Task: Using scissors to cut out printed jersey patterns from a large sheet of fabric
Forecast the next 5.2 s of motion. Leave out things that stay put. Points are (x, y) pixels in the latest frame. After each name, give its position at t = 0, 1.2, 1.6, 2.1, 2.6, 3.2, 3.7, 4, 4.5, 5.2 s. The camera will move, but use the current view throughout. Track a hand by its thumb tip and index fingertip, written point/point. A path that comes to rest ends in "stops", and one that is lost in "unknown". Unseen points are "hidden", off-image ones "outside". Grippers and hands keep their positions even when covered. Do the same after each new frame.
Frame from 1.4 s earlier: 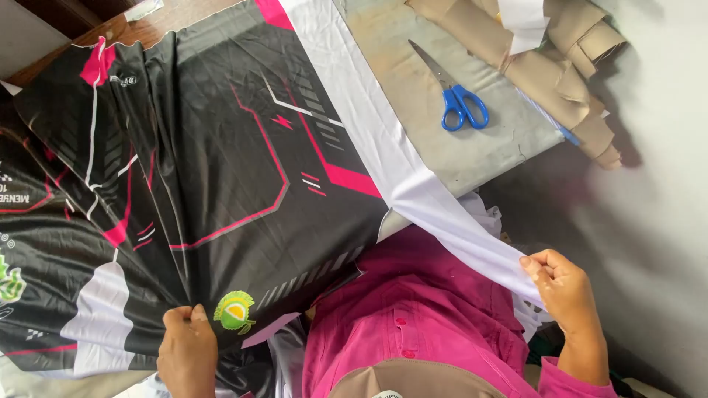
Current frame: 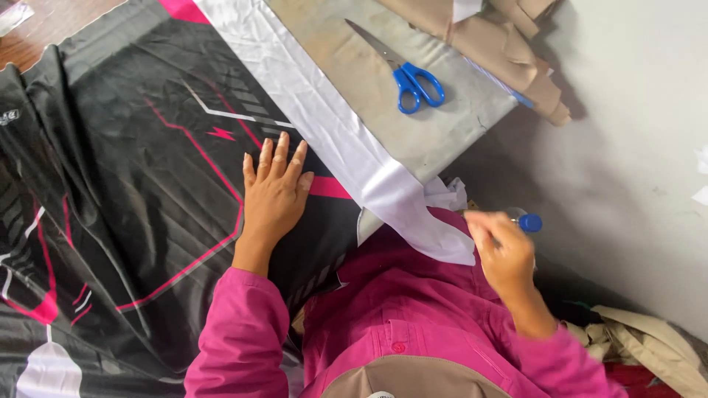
blue-handled scissors: (403, 73) (399, 175) (413, 261) (402, 260) (399, 258) (375, 237) (380, 240) (372, 232) (353, 214) (344, 206)
left hand: (312, 175)/(306, 145) (271, 156)/(250, 127) (271, 158)/(252, 131) (270, 157)/(252, 133) (268, 158)/(251, 133) (268, 159)/(248, 132) stops
right hand: (471, 222)/(465, 218) (415, 216)/(425, 225) (430, 298)/(432, 300) (414, 295)/(418, 294) (409, 294)/(418, 295) (385, 269)/(391, 274) (392, 275)/(401, 279) (384, 264)/(391, 271) (365, 244)/(378, 254) (356, 230)/(367, 244)

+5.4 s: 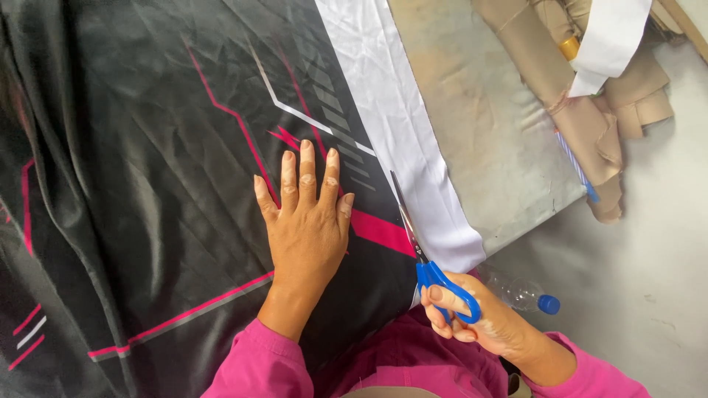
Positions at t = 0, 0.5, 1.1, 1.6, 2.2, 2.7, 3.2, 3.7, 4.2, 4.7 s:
blue-handled scissors: (425, 263) (422, 261) (427, 254) (413, 229) (411, 234) (402, 208) (401, 210) (392, 182) stops
left hand: (348, 194)/(333, 153) (346, 195)/(332, 152) (350, 157)/(330, 118) (340, 119)/(313, 77) (338, 112)/(318, 69) (335, 108)/(310, 64) stops
right hand: (426, 288)/(430, 306) (421, 289)/(430, 305) (431, 275)/(429, 298) (410, 255)/(413, 273) (403, 260)/(426, 274) (396, 232)/(412, 250) (395, 237)/(418, 252) (387, 203)/(393, 228) (382, 200)/(390, 222) (381, 209)/(406, 222)

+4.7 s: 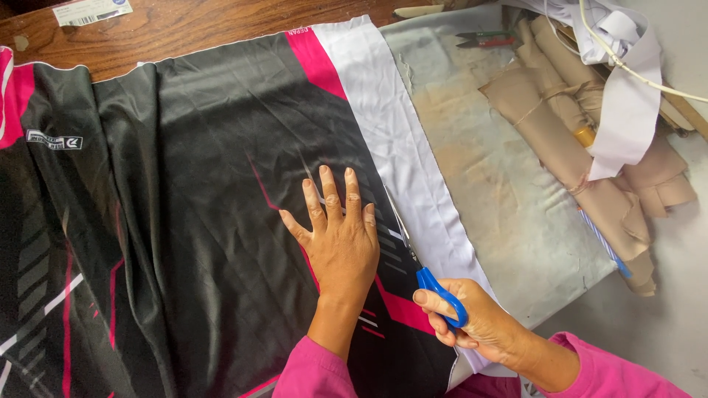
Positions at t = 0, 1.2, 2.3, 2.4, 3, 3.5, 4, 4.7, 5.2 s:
blue-handled scissors: (421, 270) (406, 237) (397, 212) (398, 212) (386, 188) (387, 188) (376, 162) (372, 156) (367, 139)
right hand: (414, 296)/(439, 309) (399, 260)/(412, 277) (392, 233)/(402, 253) (392, 235)/(405, 253) (382, 199)/(386, 227) (379, 204)/(389, 227) (371, 172)/(375, 201) (365, 167)/(372, 194) (357, 150)/(367, 179)

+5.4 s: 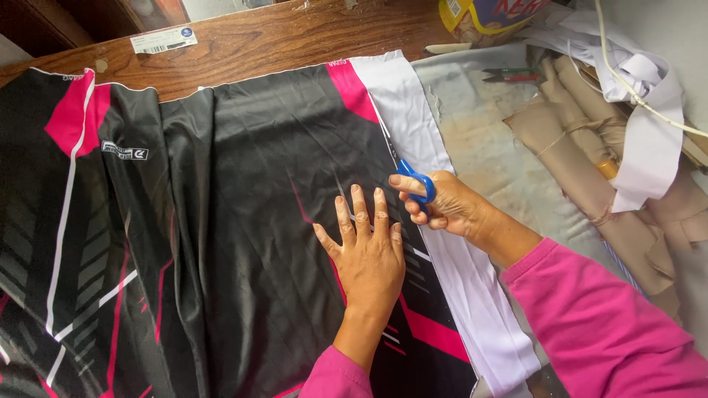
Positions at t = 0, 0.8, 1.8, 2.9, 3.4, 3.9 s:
blue-handled scissors: (399, 161) (402, 159) (539, 187) stops
black and pink printed jersey fabric: (236, 260) (236, 260) (206, 339) (201, 367) outside outside
left hand: (397, 224)/(379, 191) (396, 225)/(379, 191) outside outside outside (367, 201)/(364, 195)
right hand: (390, 174)/(401, 196) (393, 173)/(403, 194) outside/(516, 371) outside outside (508, 330)/(522, 318)

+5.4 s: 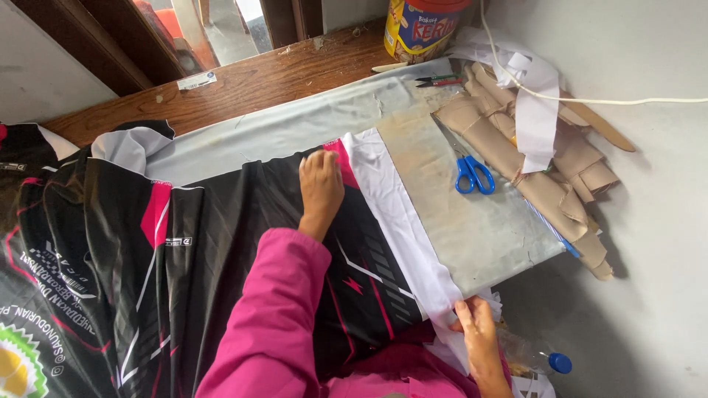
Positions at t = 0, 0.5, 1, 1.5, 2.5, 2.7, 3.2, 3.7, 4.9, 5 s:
blue-handled scissors: (466, 164) (466, 164) (466, 164) (466, 164) (418, 206) (394, 218) (380, 203) (379, 201) (374, 192) (373, 192)
black and pink printed jersey fabric: (221, 282) (225, 277) (235, 272) (236, 263) stops
left hand: (336, 166)/(336, 157) (339, 177)/(332, 156) (335, 172)/(329, 146) (343, 178)/(322, 145) (343, 174)/(303, 151) (344, 175)/(303, 151) (344, 172)/(304, 148) (345, 171)/(328, 144) stops
right hand: (460, 304)/(460, 300) (478, 282)/(487, 270) (377, 143)/(380, 144) (346, 152)/(354, 126) (419, 219)/(416, 228) (395, 226)/(393, 244) (376, 211)/(379, 226) (374, 214)/(385, 222) (369, 204)/(375, 215) (371, 202)/(374, 215)

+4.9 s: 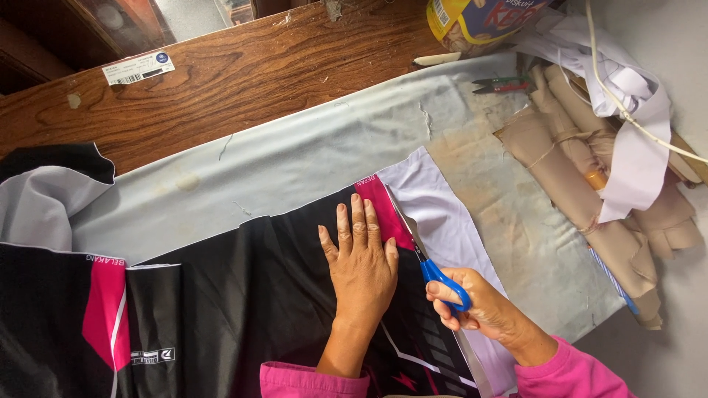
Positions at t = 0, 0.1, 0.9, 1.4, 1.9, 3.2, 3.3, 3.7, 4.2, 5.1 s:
blue-handled scissors: (426, 261) (424, 259) (421, 250) (423, 249) (467, 242) (422, 244) (421, 244) (435, 226) (424, 241) (523, 190)
right hand: (427, 286)/(434, 299) (429, 283)/(430, 296) (422, 274)/(428, 288) (423, 271)/(427, 286) (452, 246)/(455, 249) (429, 263)/(430, 277) (428, 262)/(430, 276) (448, 243)/(439, 261) (432, 257)/(431, 274) (481, 334)/(478, 307)

